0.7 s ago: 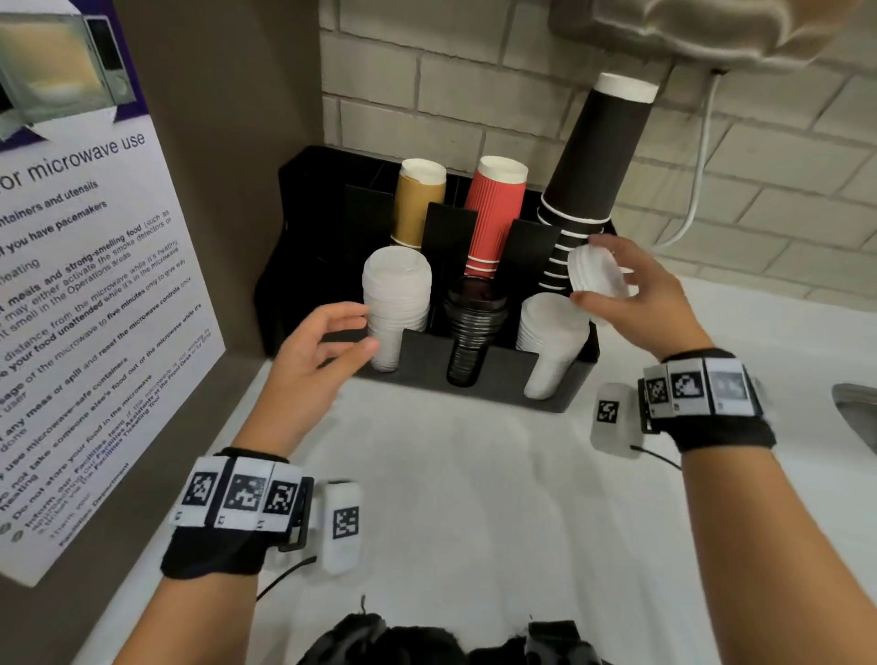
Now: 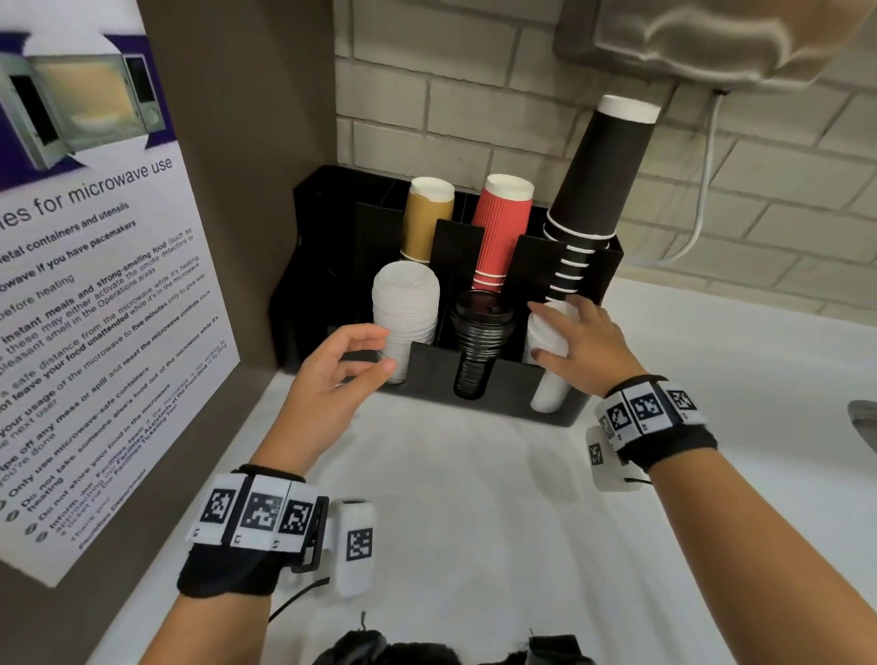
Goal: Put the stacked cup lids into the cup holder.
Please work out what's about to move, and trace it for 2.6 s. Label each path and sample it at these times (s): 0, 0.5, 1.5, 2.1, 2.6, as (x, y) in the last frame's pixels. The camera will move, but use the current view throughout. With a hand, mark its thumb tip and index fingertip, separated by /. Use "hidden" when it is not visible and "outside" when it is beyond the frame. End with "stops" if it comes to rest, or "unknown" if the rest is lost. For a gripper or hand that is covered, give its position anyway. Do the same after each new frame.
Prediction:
left hand: (390, 362)/(390, 334) (400, 362)/(404, 334) (402, 365)/(403, 337) (367, 375)/(371, 343) (375, 385)/(374, 352)
right hand: (535, 348)/(536, 298) (540, 344)/(538, 300) (469, 344)/(462, 293) (402, 330)/(384, 258) (391, 343)/(393, 256)

